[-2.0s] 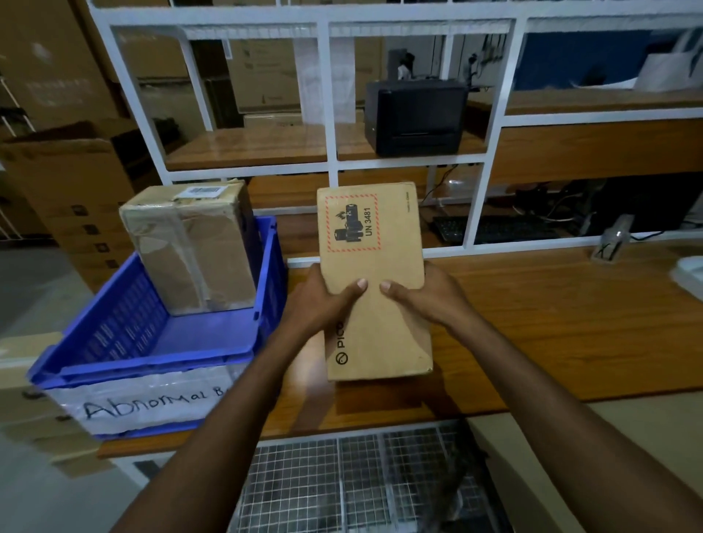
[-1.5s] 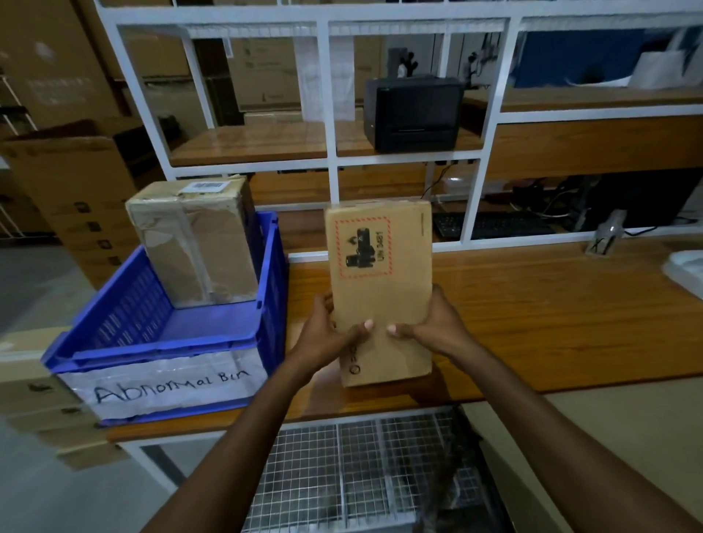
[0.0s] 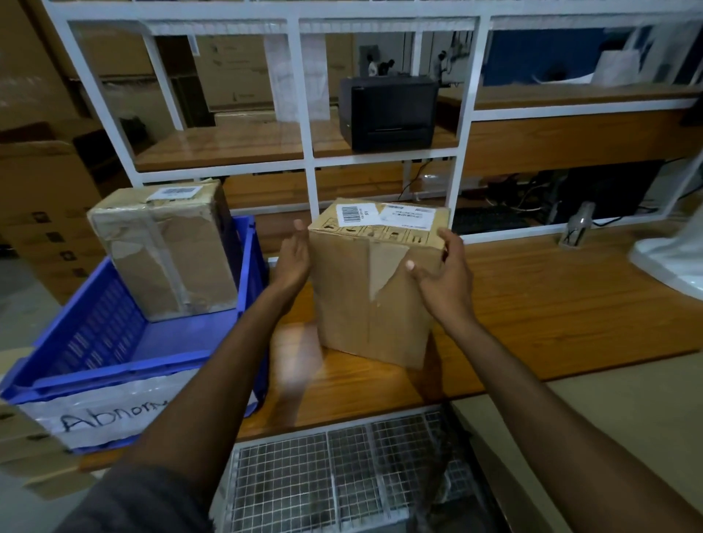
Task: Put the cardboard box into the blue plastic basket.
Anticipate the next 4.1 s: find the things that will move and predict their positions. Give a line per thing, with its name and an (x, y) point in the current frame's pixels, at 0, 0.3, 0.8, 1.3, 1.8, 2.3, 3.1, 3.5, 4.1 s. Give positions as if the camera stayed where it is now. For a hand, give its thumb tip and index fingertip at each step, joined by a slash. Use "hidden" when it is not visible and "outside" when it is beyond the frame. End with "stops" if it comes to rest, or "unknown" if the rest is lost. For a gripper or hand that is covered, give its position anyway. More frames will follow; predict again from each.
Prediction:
cardboard box with a torn hole: (376, 284) (397, 287) (399, 285) (375, 287) (360, 229) (326, 216) (368, 289) (387, 286) (368, 282)
left hand: (303, 217)/(319, 232) (324, 246)/(323, 249) (340, 231)/(343, 225) (346, 256)/(322, 246) (338, 243)/(318, 214) (318, 242)/(276, 220) (331, 296)/(318, 253) (347, 315)/(335, 285) (359, 303)/(300, 276)
right hand: (412, 260)/(447, 228) (412, 255)/(471, 240) (390, 261)/(435, 240) (389, 241)/(414, 230) (381, 234)/(405, 186) (368, 271)/(401, 197) (362, 318)/(371, 269) (352, 308)/(376, 272) (396, 304)/(456, 217)

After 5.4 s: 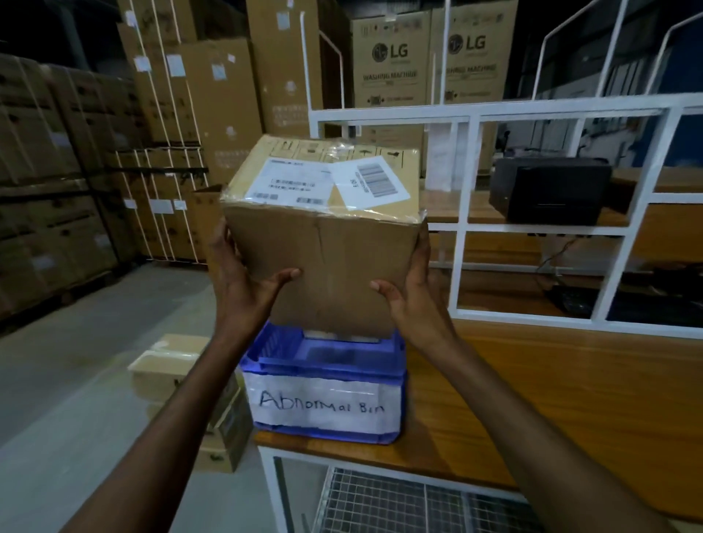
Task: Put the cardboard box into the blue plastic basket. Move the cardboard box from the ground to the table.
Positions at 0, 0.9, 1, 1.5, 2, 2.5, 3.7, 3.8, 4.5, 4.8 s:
cardboard box with a torn hole: (326, 242) (352, 324) (349, 323) (346, 326) (390, 288) stops
cardboard box with peeled tape marks: (172, 368) (172, 368) (172, 368) (172, 368) (172, 368) (172, 368) (178, 363) (176, 363) (130, 328) (98, 312)
left hand: (296, 271)/(229, 218) (273, 302)/(271, 264) (273, 298)/(271, 262) (277, 304)/(272, 264) (219, 291)/(208, 265) (90, 313)/(90, 316) (157, 358)/(146, 367) (159, 357)/(144, 367) (88, 298)/(84, 308) (61, 269)/(52, 287)
right hand: (370, 281)/(420, 219) (350, 319)/(378, 282) (349, 317)/(379, 278) (344, 317)/(372, 281) (262, 273)/(279, 258) (140, 304)/(145, 299) (180, 347)/(197, 331) (178, 345)/(198, 331) (143, 293)/(168, 305) (130, 266)/(155, 281)

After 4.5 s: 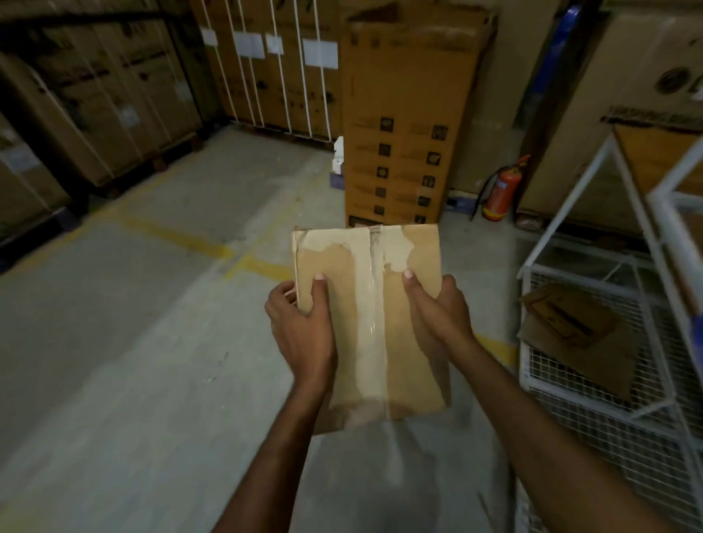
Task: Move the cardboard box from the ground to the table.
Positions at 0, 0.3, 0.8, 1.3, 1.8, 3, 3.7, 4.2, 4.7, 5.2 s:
cardboard box with peeled tape marks: (371, 324) (418, 375) hidden hidden hidden hidden hidden hidden hidden hidden
left hand: (315, 273)/(296, 282) (365, 283)/(312, 309) unknown
right hand: (405, 265)/(425, 279) (530, 273)/(516, 287) unknown

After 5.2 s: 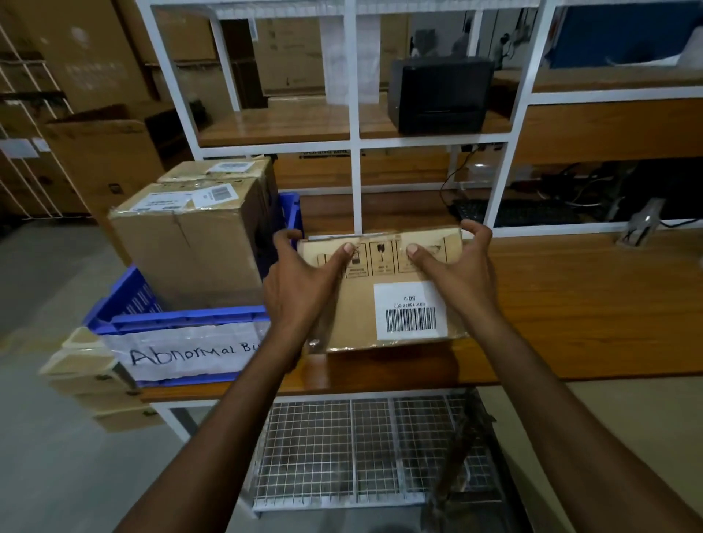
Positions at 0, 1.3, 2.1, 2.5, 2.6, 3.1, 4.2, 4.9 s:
cardboard box with peeled tape marks: (382, 288) (380, 254) (380, 291) (382, 277) (383, 274) (383, 259) (390, 280) (387, 273)
left hand: (351, 245)/(301, 232) (364, 259)/(327, 208) (353, 226)/(319, 200) (358, 257)/(305, 210) (362, 275)/(316, 228) (368, 302)/(323, 257) (356, 298)/(318, 217) (352, 312)/(333, 249)
right hand: (409, 248)/(460, 222) (401, 247)/(448, 205) (411, 229)/(453, 189) (402, 255)/(448, 219) (399, 273)/(444, 233) (396, 300)/(441, 258) (411, 299)/(459, 219) (419, 295)/(437, 204)

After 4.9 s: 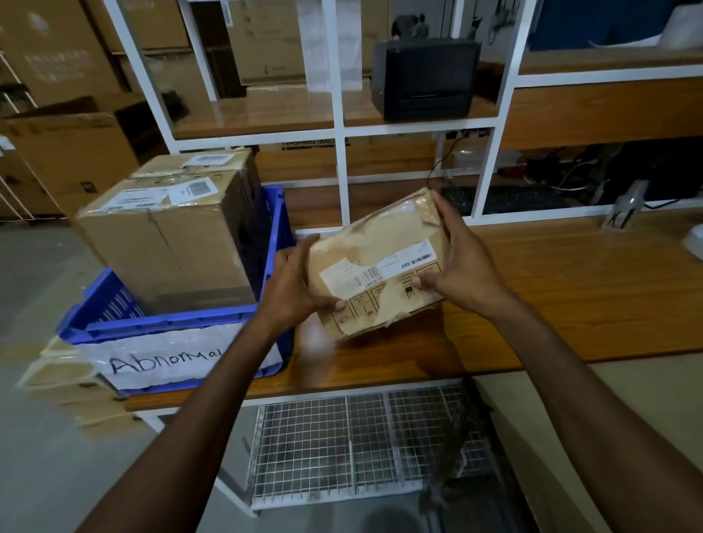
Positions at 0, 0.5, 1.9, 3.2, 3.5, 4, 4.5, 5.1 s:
cardboard box with peeled tape marks: (379, 265) (391, 267) (374, 250) (377, 233) (377, 233) (372, 227) (380, 263) (379, 230)
left hand: (345, 307)/(321, 242) (324, 269)/(336, 281) (338, 158)/(332, 155) (371, 261)/(344, 212) (371, 265)/(345, 226) (359, 315)/(332, 272) (324, 199)/(350, 201) (315, 214)/(348, 255)
right hand: (413, 286)/(429, 191) (392, 299)/(385, 243) (403, 164)/(417, 144) (387, 254)/(412, 205) (389, 265)/(416, 224) (390, 314)/(417, 258) (433, 196)/(411, 210) (417, 300)/(431, 225)

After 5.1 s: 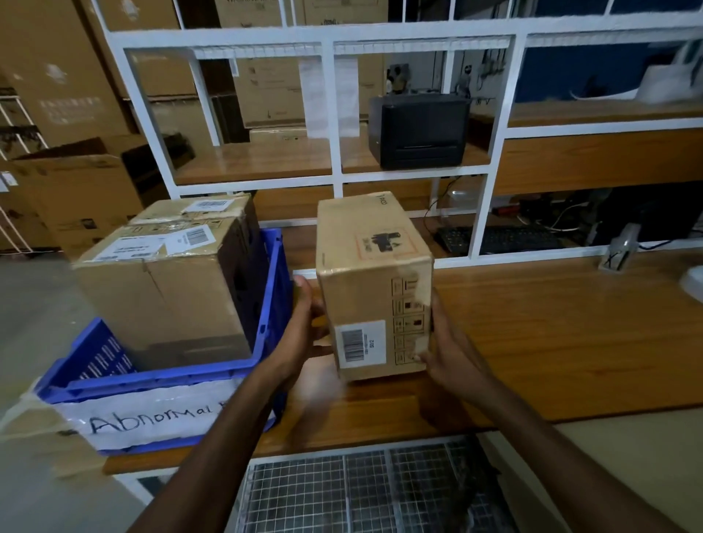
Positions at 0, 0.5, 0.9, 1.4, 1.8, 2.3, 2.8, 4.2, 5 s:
cardboard box with peeled tape marks: (376, 286) (376, 318) (375, 278) (365, 317) (370, 319) (371, 305) (370, 278) (370, 286) (353, 301)
left hand: (311, 273)/(344, 310) (347, 313)/(335, 306) (357, 335)/(320, 285) (335, 235)/(327, 244) (359, 269)/(329, 257) (361, 337)/(327, 292) (355, 319)/(334, 280) (369, 317)/(314, 284) (334, 303)/(302, 276)
right hand: (415, 356)/(428, 281) (424, 298)/(406, 308) (405, 323)/(418, 293) (392, 231)/(401, 243) (374, 269)/(399, 253) (378, 321)/(403, 285) (384, 308)/(403, 276) (385, 346)/(400, 305) (380, 299)/(401, 277)

